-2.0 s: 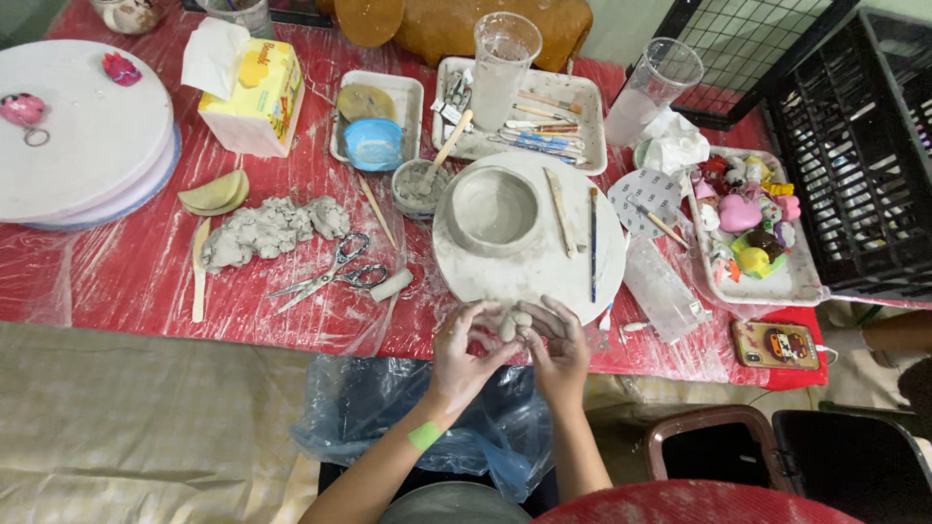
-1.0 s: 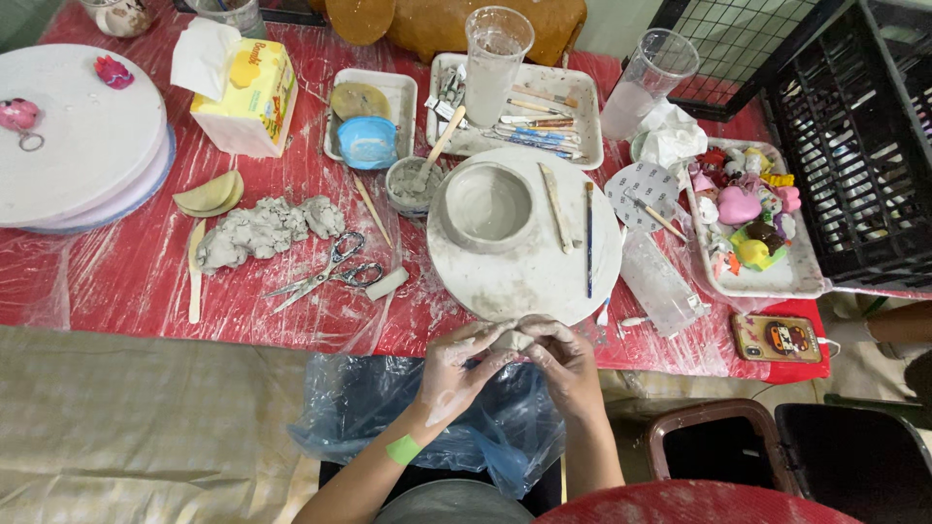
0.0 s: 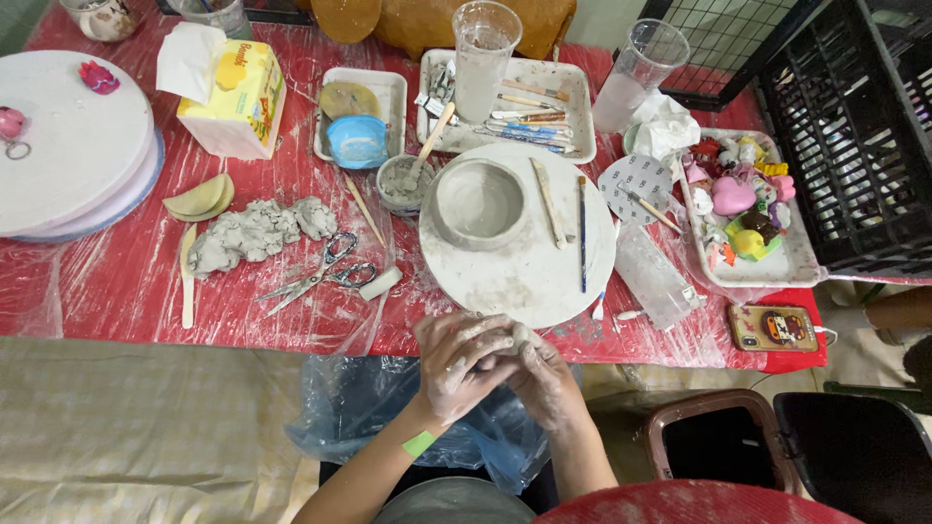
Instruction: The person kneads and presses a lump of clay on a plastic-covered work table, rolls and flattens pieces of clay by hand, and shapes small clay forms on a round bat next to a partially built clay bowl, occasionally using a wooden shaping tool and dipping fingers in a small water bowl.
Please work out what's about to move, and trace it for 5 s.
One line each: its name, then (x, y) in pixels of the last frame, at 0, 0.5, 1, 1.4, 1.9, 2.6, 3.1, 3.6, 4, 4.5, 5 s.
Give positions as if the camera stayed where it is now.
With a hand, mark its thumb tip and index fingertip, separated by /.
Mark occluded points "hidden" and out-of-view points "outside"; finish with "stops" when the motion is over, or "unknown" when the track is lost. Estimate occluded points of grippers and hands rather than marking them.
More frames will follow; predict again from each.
small gray clay piece: (513, 344) (506, 346) (501, 345) (497, 349) (493, 351) (496, 342) (497, 345) (493, 339) (493, 336) (497, 343) (495, 327)
left hand: (518, 357)/(506, 334) (509, 363)/(507, 327) (497, 362)/(496, 331) (498, 362)/(494, 337) (487, 367)/(486, 343) (487, 357)/(487, 331) (486, 358)/(486, 332) (487, 358)/(479, 314) (485, 358)/(463, 300) (481, 358)/(479, 337) (478, 337)/(477, 314)
right hand: (531, 348)/(497, 330) (523, 351)/(495, 318) (507, 358)/(497, 310) (512, 354)/(492, 314) (502, 365)/(492, 324) (497, 363)/(498, 331) (493, 368)/(499, 335) (494, 361)/(505, 323) (499, 352)/(510, 319) (494, 360)/(497, 327) (495, 340)/(500, 314)

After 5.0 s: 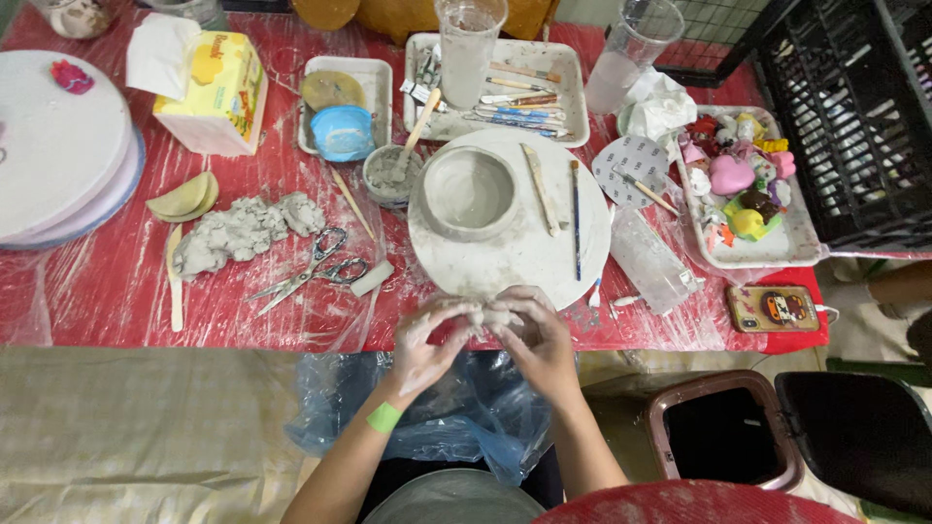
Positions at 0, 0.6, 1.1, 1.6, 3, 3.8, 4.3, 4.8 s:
small gray clay piece: (491, 316) (468, 283) (463, 289) (481, 310) (458, 299) (461, 302) (461, 317) (473, 321)
blue-handled paintbrush: (575, 220) (582, 215) (611, 176) (485, 11) (580, 260) (552, 301) (549, 304) hidden
left hand: (474, 327)/(472, 304) (461, 294)/(465, 271) (459, 298)/(458, 282) (475, 321)/(475, 302) (466, 309)/(465, 293) (465, 313)/(464, 285) (466, 331)/(462, 290) (474, 333)/(478, 311)
right hand: (492, 330)/(495, 303) (578, 215)/(589, 199) (604, 183)/(597, 161) (479, 26)/(493, 10) (638, 246)/(639, 241) (584, 311)/(601, 310) (581, 319)/(596, 315) (694, 182)/(702, 176)

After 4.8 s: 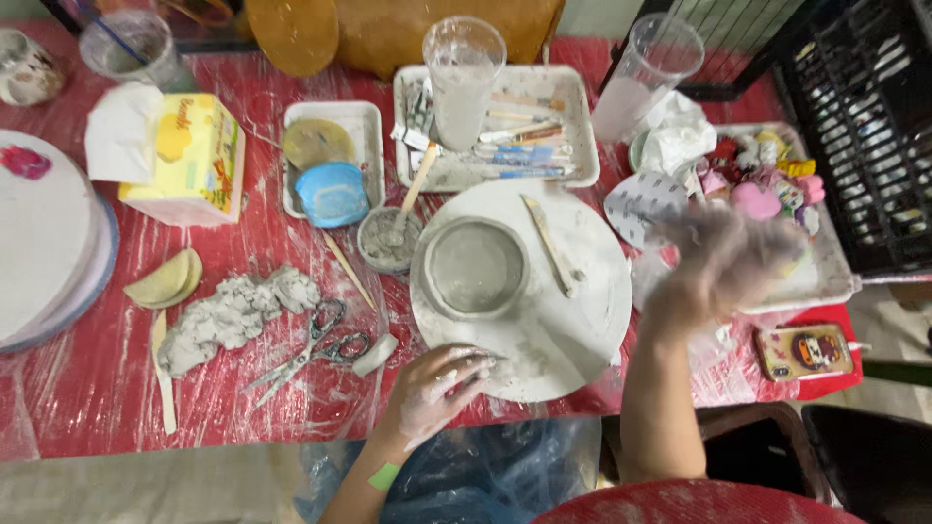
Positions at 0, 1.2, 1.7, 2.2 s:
small gray clay piece: (482, 370) (494, 330) (498, 327) (503, 325)
left hand: (484, 380)/(487, 360) (478, 343)/(475, 311) (403, 308)/(526, 283) (488, 335)/(479, 300)
right hand: (719, 223)/(726, 215) (504, 352)/(506, 314) (475, 408)/(473, 404) (510, 345)/(522, 311)

